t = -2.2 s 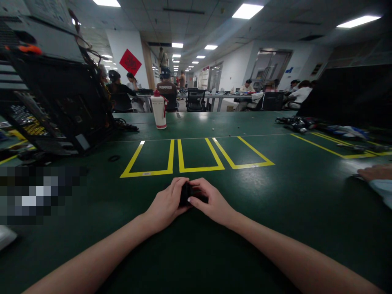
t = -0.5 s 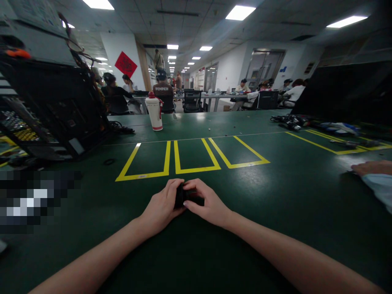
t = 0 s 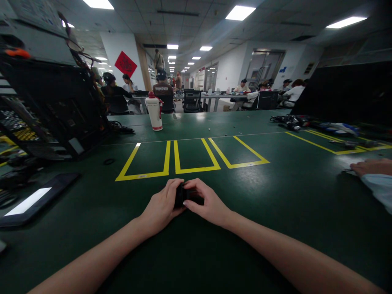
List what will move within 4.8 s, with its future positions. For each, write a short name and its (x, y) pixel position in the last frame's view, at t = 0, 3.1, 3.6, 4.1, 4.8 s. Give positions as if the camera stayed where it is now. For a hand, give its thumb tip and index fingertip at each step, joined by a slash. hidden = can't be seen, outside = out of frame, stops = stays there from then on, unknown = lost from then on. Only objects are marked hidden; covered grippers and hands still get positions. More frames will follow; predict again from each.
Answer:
black computer mouse: (181, 195) hidden hidden (126, 209) (183, 186)
right hand: (187, 204)/(184, 190) (313, 261)/(301, 240) (316, 259)/(304, 243) (247, 249)/(232, 229) (187, 185)/(185, 179)

